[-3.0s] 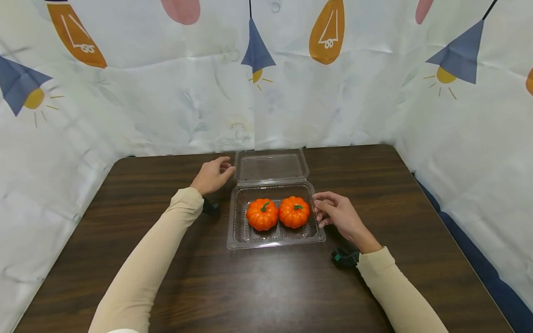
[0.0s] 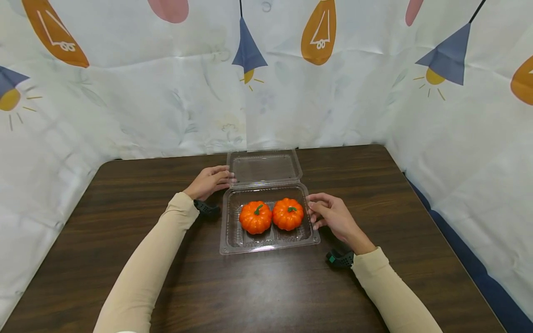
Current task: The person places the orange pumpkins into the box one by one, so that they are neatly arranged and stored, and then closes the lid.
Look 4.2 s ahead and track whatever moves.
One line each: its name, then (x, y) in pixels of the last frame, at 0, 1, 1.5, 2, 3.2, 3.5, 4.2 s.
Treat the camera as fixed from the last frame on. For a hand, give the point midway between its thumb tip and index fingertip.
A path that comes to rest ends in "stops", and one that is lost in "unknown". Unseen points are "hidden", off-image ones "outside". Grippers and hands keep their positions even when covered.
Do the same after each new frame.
left hand: (219, 169) (216, 164) (215, 162) (215, 159) (215, 157) (214, 158) (214, 162)

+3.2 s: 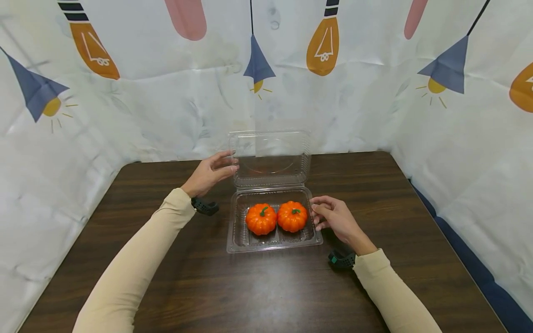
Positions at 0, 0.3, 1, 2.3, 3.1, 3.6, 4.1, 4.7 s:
clear plastic clamshell box: (272, 192) (273, 194) (274, 200) (275, 212) stops
left hand: (226, 160) (225, 160) (224, 164) (228, 186) (228, 195) (229, 201) (230, 208) (231, 215)

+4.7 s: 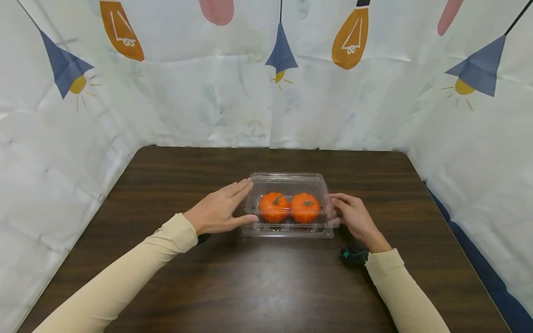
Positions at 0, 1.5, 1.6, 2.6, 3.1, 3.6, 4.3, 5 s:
right hand: (322, 199) (322, 231) (321, 232) (318, 239) stops

